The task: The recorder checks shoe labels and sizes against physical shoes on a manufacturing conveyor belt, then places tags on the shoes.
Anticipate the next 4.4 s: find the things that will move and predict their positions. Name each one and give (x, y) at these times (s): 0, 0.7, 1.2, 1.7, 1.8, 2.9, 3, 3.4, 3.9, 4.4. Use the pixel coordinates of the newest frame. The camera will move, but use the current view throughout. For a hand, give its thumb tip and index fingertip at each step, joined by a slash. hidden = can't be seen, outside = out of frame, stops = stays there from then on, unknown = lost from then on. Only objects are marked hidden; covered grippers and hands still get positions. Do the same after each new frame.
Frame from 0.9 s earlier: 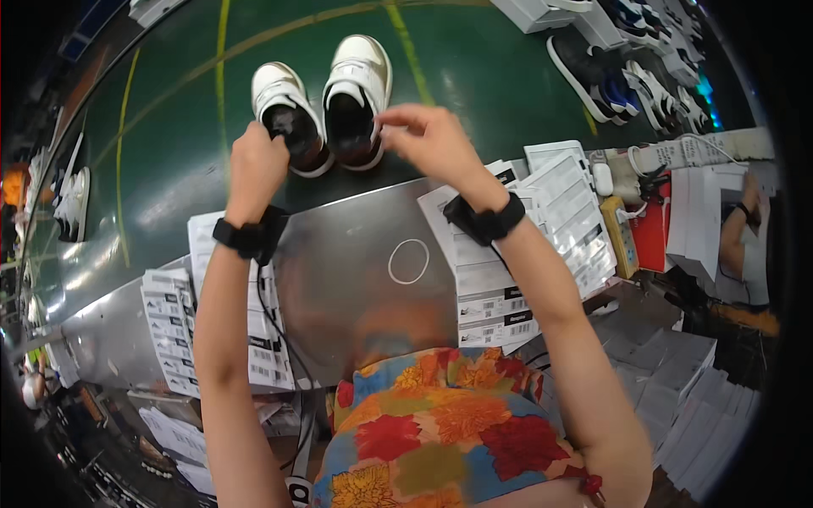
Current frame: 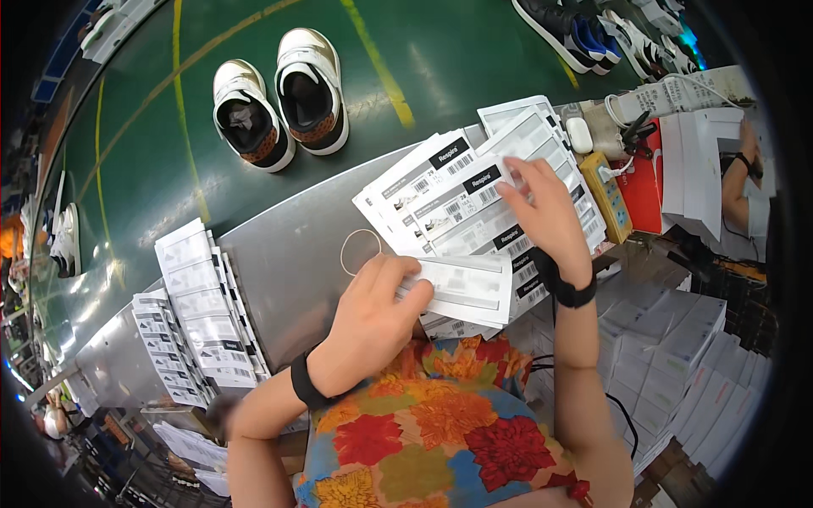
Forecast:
stack of barcode label sheets: (460, 273) (467, 272) (494, 351) (481, 384) (483, 388) (486, 349) (479, 340) (460, 348) (443, 401) (454, 395)
stack of white label sheets: (400, 184) (400, 184) (400, 184) (443, 229) (443, 230) (582, 209) (582, 205) (522, 192) (464, 359) (475, 360)
single barcode shoe tag: hidden hidden hidden hidden hidden (428, 164) (428, 164) (428, 164) (428, 164) (461, 132)
left hand: (406, 304)/(417, 290) (421, 240)/(418, 219) (450, 390)/(458, 383) (421, 450)/(428, 444) (426, 474)/(426, 442) (413, 358)/(422, 358) (410, 355)/(414, 352) (395, 368)/(410, 324) (368, 392)/(387, 377) (372, 388)/(395, 367)
right hand: (505, 189)/(509, 165) (505, 224)/(505, 216) (519, 206)/(518, 189) (445, 167)/(462, 134) (449, 171)/(467, 141) (605, 124)/(567, 108) (614, 127)/(571, 111) (591, 150)/(586, 102) (444, 182)/(445, 148) (481, 139)/(488, 126)

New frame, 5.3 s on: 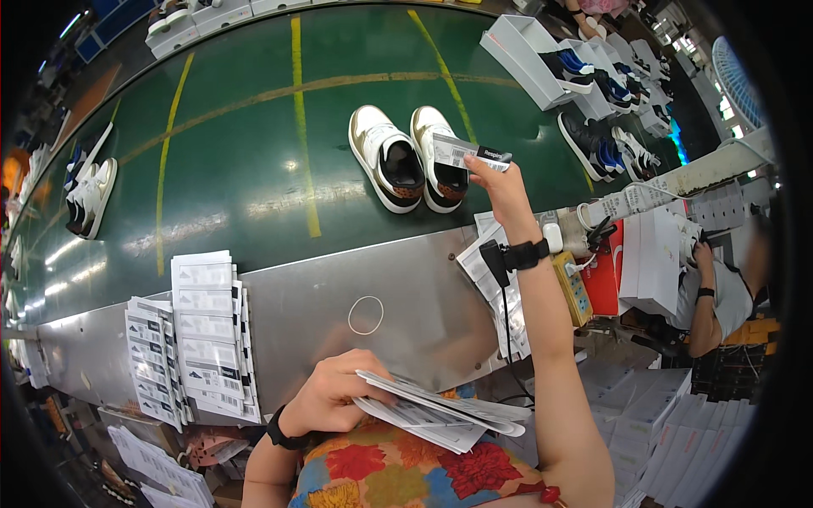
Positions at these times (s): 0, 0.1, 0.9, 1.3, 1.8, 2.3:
stack of barcode label sheets: (438, 411) (438, 406) (437, 352) (428, 323) (416, 320) (404, 333)
stack of white label sheets: hidden hidden (447, 322) (601, 237) hidden hidden
single barcode shoe tag: (470, 154) (466, 147) (487, 155) stops
left hand: (367, 403)/(387, 400) (363, 402)/(388, 400) (376, 366)/(385, 359) (407, 283)/(401, 229) (388, 329)/(390, 310) (372, 350)/(350, 339)
right hand: (465, 157)/(466, 155) (456, 146)/(467, 145) (485, 363)/(471, 325) (655, 245)/(651, 234) (506, 304)/(507, 294) (407, 300)/(433, 277)

